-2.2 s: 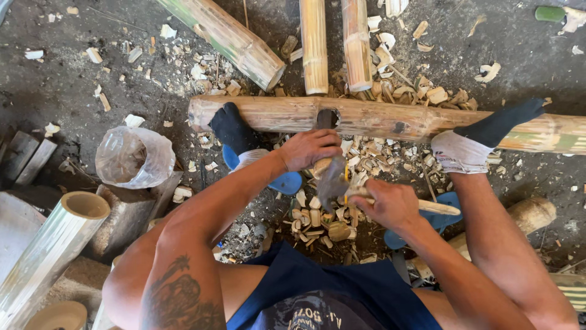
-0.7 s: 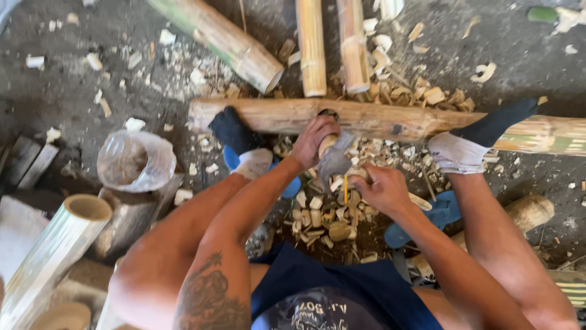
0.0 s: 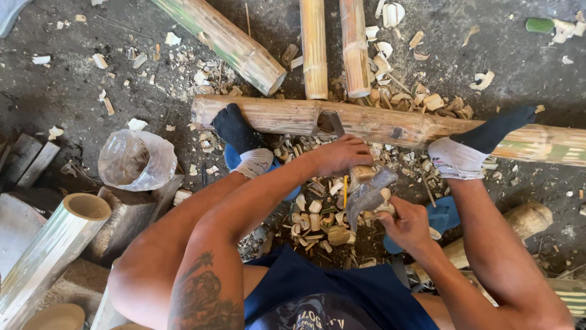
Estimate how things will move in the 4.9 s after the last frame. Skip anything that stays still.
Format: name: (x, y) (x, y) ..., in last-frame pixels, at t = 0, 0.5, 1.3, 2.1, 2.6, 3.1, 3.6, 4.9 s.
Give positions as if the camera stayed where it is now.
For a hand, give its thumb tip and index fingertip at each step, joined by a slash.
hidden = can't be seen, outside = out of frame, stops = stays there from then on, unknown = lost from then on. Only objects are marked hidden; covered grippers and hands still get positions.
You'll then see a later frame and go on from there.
claw hammer with wooden handle: (385, 207) (384, 209) (370, 172) (354, 160) (358, 165) (371, 183) (368, 198) (358, 201)
chisel with wooden handle: (351, 151) (348, 151) (338, 138) (330, 132) (332, 129) (338, 142) (331, 146) (333, 138)
left hand: (349, 170)/(373, 165) (348, 168)/(368, 165) (344, 158)/(362, 145) (334, 147)/(350, 135) (326, 143)/(346, 138) (333, 160)/(353, 151) (323, 157)/(342, 155) (327, 155)/(343, 138)
right hand: (376, 212)/(384, 205) (371, 213)/(386, 202) (367, 185)/(380, 183) (350, 170)/(367, 172) (355, 173)/(365, 177) (368, 193)/(379, 186) (364, 205)/(376, 193) (341, 193)/(363, 193)

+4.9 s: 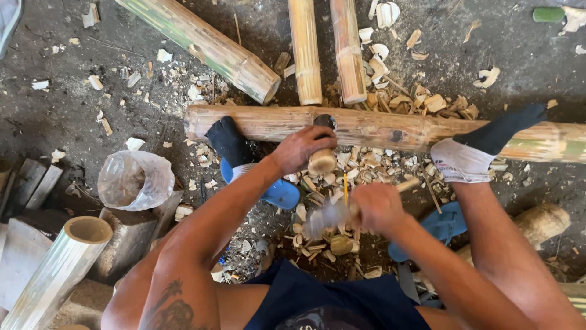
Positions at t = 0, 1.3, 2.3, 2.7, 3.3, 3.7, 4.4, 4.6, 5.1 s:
claw hammer with wooden handle: (350, 209) (378, 158) (342, 139) (373, 132) (356, 200) stops
chisel with wooden handle: (322, 144) (323, 125) (318, 125) (284, 103) (310, 174) stops
short yellowish bamboo tube: (305, 48) (305, 48) (305, 48) (305, 48) (305, 48) (305, 48) (255, 10) (262, 22) (187, 165)
left hand: (319, 161)/(333, 143) (328, 141)/(335, 117) (331, 132)/(323, 110) (289, 100)/(275, 101) (320, 170)/(303, 154) (306, 143)/(304, 133) (282, 114)/(281, 107) (282, 110)/(281, 105) (235, 111)/(225, 91)
right hand: (331, 202)/(355, 201) (371, 163)/(376, 163) (344, 141)/(351, 138) (368, 146)/(374, 151) (335, 169)/(340, 161) (320, 145)/(318, 127) (289, 91)/(315, 64) (298, 81)/(312, 76) (330, 146)/(305, 158)

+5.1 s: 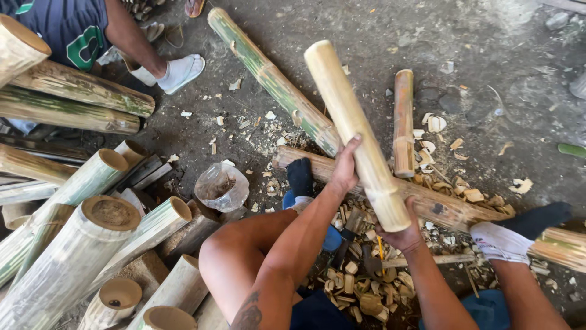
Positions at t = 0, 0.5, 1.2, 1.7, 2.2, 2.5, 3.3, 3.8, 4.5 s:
claw hammer with wooden handle: (398, 262) (411, 278) (472, 273) (519, 290) outside outside (457, 269) (455, 264) (455, 264)
short yellowish bamboo tube: (359, 138) (362, 162) (460, 182) (475, 184) (496, 207) (483, 199) (455, 205) (455, 168) (451, 182)
yellow pencil: (381, 248) (381, 248) (381, 248) (381, 248) (381, 248) (381, 248) (381, 248) (390, 239) (413, 246)
left hand: (359, 140)/(350, 129) (391, 163)/(363, 137) (468, 167)/(440, 119) (469, 174)/(452, 124) (473, 198)/(463, 144) (480, 198)/(468, 139) (466, 206)/(455, 145) (461, 202)/(458, 146) (457, 210)/(454, 156)
right hand: (405, 198)/(380, 200) (397, 278)/(404, 262) (459, 272)/(467, 266) (488, 266)/(498, 268) outside (540, 249)/(565, 241) (439, 239)/(447, 233) (388, 247)/(398, 245) (409, 235)/(407, 239)

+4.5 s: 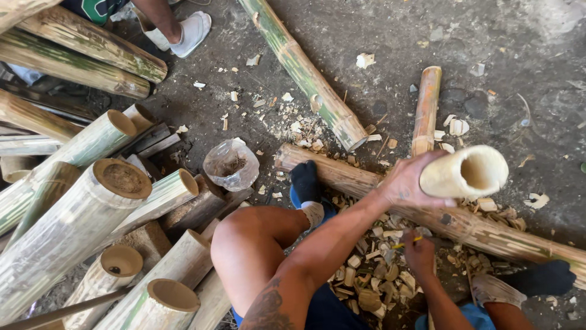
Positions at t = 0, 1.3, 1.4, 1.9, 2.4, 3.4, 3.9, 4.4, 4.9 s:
short yellowish bamboo tube: (444, 178) (484, 165) (483, 164) (456, 167) (425, 163) (484, 213) (420, 218) (403, 169) (412, 119)
yellow pencil: (408, 243) (380, 224) (381, 225) (456, 205) (387, 172) (427, 196) (426, 171) (425, 211) (421, 185)
left hand: (451, 206)/(447, 152) (461, 200)/(455, 146) (461, 200)/(454, 147) (439, 236)/(442, 189) (414, 260)/(423, 231) (418, 259)/(426, 220) (441, 237)/(443, 183) (447, 208)/(442, 150) (400, 178)/(396, 168)
right hand: (403, 232)/(402, 237) (374, 221)/(378, 205) (375, 221)/(379, 205) (423, 203)/(427, 200) (385, 171)/(387, 176) (416, 196)/(417, 206) (426, 189)/(428, 191) (407, 207)/(416, 196) (397, 179)/(410, 179)

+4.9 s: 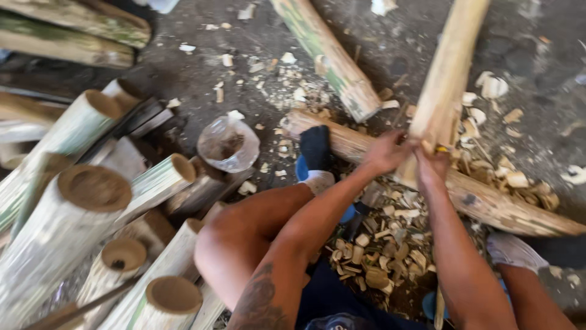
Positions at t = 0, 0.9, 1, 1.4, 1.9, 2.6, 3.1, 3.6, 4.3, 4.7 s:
claw hammer with wooden handle: (440, 303) (440, 303) (441, 268) (440, 253) (466, 220) (478, 197) (506, 194) (528, 196) (544, 190) (572, 187)
chisel with wooden handle: (364, 207) (363, 192) (364, 187) (379, 180) (409, 144) (449, 122) (459, 132) (464, 144) (450, 154) (447, 155)
short yellowish bamboo tube: (446, 82) (435, 98) stops
yellow pencil: (442, 149) (377, 226) stops
left hand: (419, 146)/(415, 133) (370, 176)/(364, 163) (367, 165)/(364, 157) (391, 157)/(382, 146) (417, 122)/(406, 108) (455, 121)/(444, 95) (456, 140)/(455, 113) (459, 154)/(464, 127) (446, 166)/(454, 134) (442, 167)/(450, 150)
right hand: (415, 144)/(430, 142) (395, 236)/(401, 215) (410, 238)/(427, 226) (430, 242)/(451, 240) (440, 214)/(444, 207) (445, 210)/(445, 215) (466, 210)/(469, 204) (486, 205)/(490, 208) (479, 196)/(491, 185) (513, 206)/(527, 198)

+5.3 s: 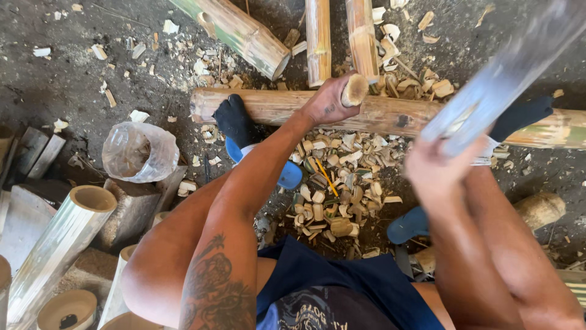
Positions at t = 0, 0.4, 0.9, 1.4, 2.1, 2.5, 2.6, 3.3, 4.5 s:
claw hammer with wooden handle: (467, 124) (383, 111) (395, 116) (398, 113) (370, 100) (426, 86) (366, 101) (396, 97) (356, 85)
chisel with wooden handle: (350, 95) (343, 101) (354, 106) (341, 82) (327, 87) (333, 97) (327, 98) (327, 78) (345, 96)
left hand: (359, 110)/(362, 85) (360, 116)/(364, 85) (375, 125)/(382, 101) (359, 87)/(353, 64) (354, 99)/(344, 73) (348, 102)/(340, 81) (346, 107)/(339, 84) (345, 76)/(335, 58) (359, 97)/(352, 79)
right hand: (413, 129)/(434, 111) (380, 142)/(390, 128) (392, 140)/(397, 129) (395, 138)/(399, 131) (374, 122)/(380, 101) (400, 106)/(406, 90) (372, 125)/(380, 104) (395, 122)/(399, 112) (373, 111)/(378, 96)

